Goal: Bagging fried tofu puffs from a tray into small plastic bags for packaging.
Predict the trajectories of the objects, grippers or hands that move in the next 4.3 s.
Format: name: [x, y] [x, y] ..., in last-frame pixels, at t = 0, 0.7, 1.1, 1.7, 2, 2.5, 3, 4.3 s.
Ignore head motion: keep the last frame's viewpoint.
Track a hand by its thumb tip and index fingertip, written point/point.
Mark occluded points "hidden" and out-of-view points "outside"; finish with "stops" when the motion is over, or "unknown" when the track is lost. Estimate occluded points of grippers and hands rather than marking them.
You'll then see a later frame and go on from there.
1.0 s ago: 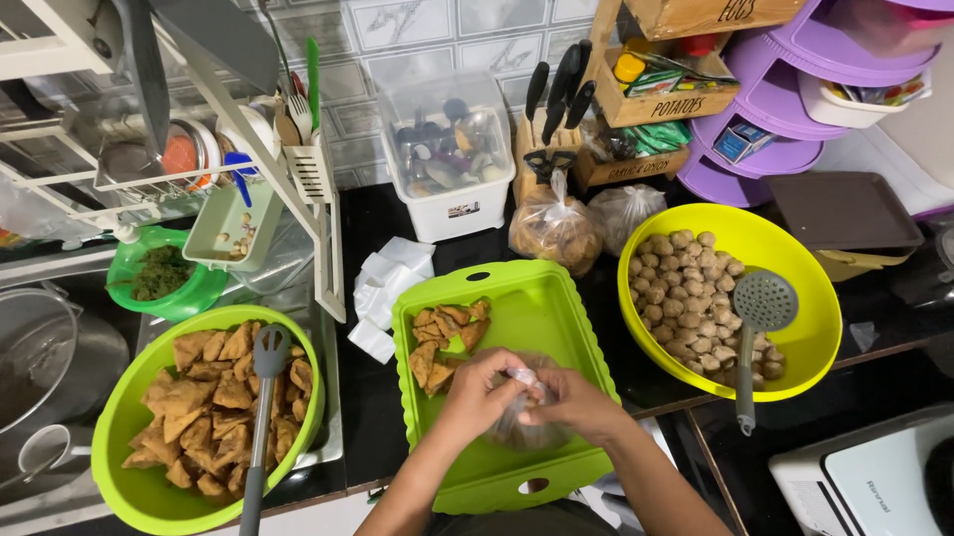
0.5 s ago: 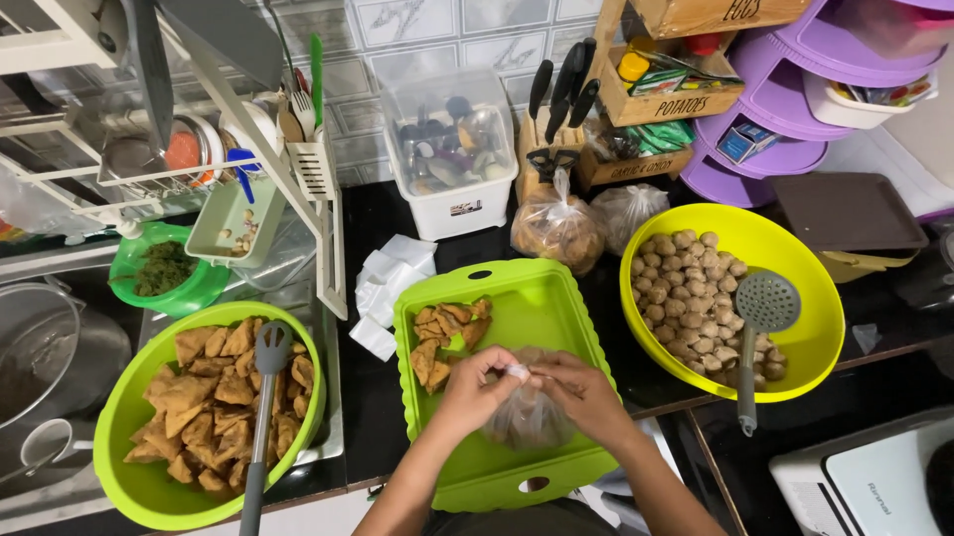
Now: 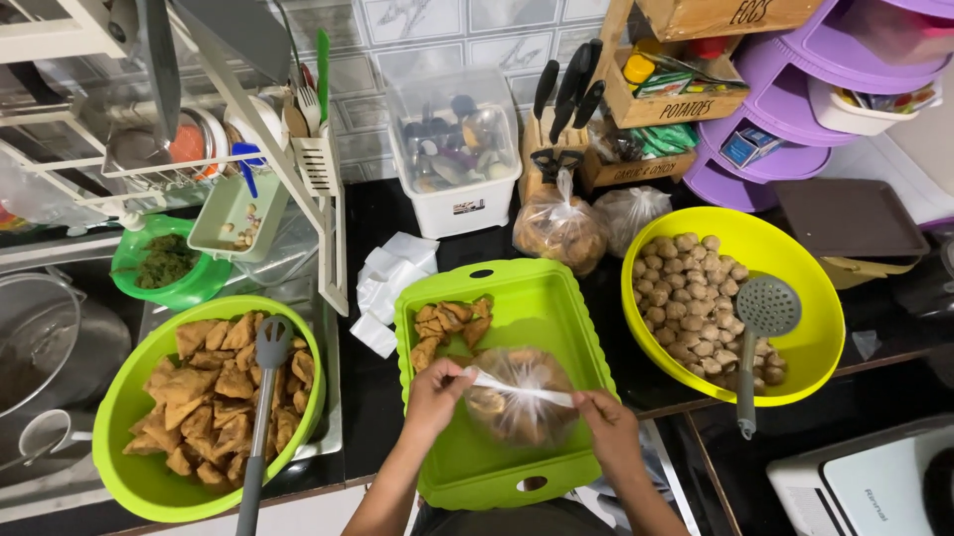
left hand: [474, 372]/[464, 386] [493, 380]/[494, 370] [501, 369]/[510, 369] [534, 386]/[530, 384] [530, 380]/[515, 378] [522, 392]/[517, 381] [507, 374]/[512, 362] [488, 359]/[493, 375]
right hand: [576, 397]/[569, 409] [558, 412]/[551, 398] [569, 394]/[567, 398] [529, 391]/[521, 359] [525, 381]/[525, 377] [520, 367]/[517, 375] [508, 384]/[499, 371] [534, 414]/[543, 431]

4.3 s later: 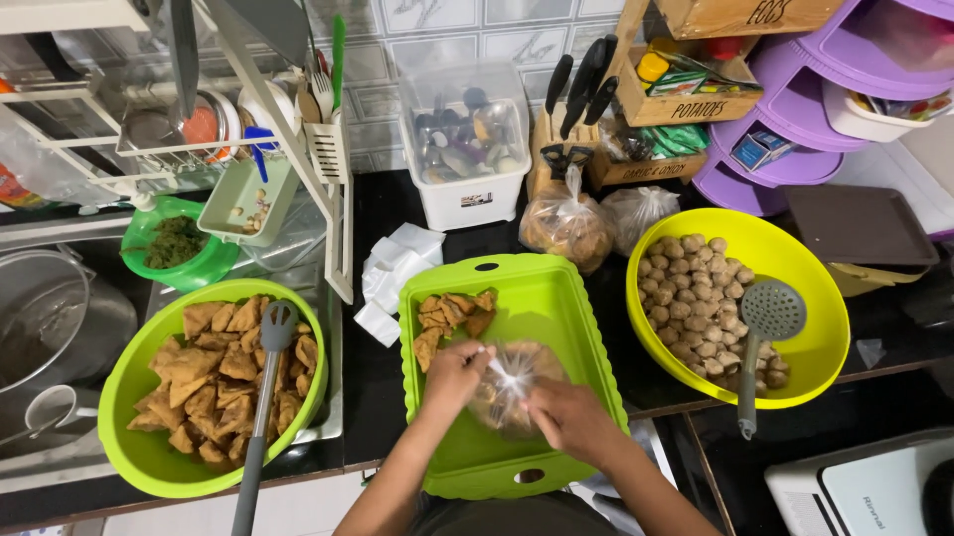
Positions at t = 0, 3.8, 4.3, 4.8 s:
clear plastic bag of fried tofu puffs: [516, 389] [510, 382] [512, 387] [538, 371]
right hand: [535, 406]/[543, 423] [527, 400]/[526, 366] [530, 394]/[530, 382] [552, 346]/[553, 340]

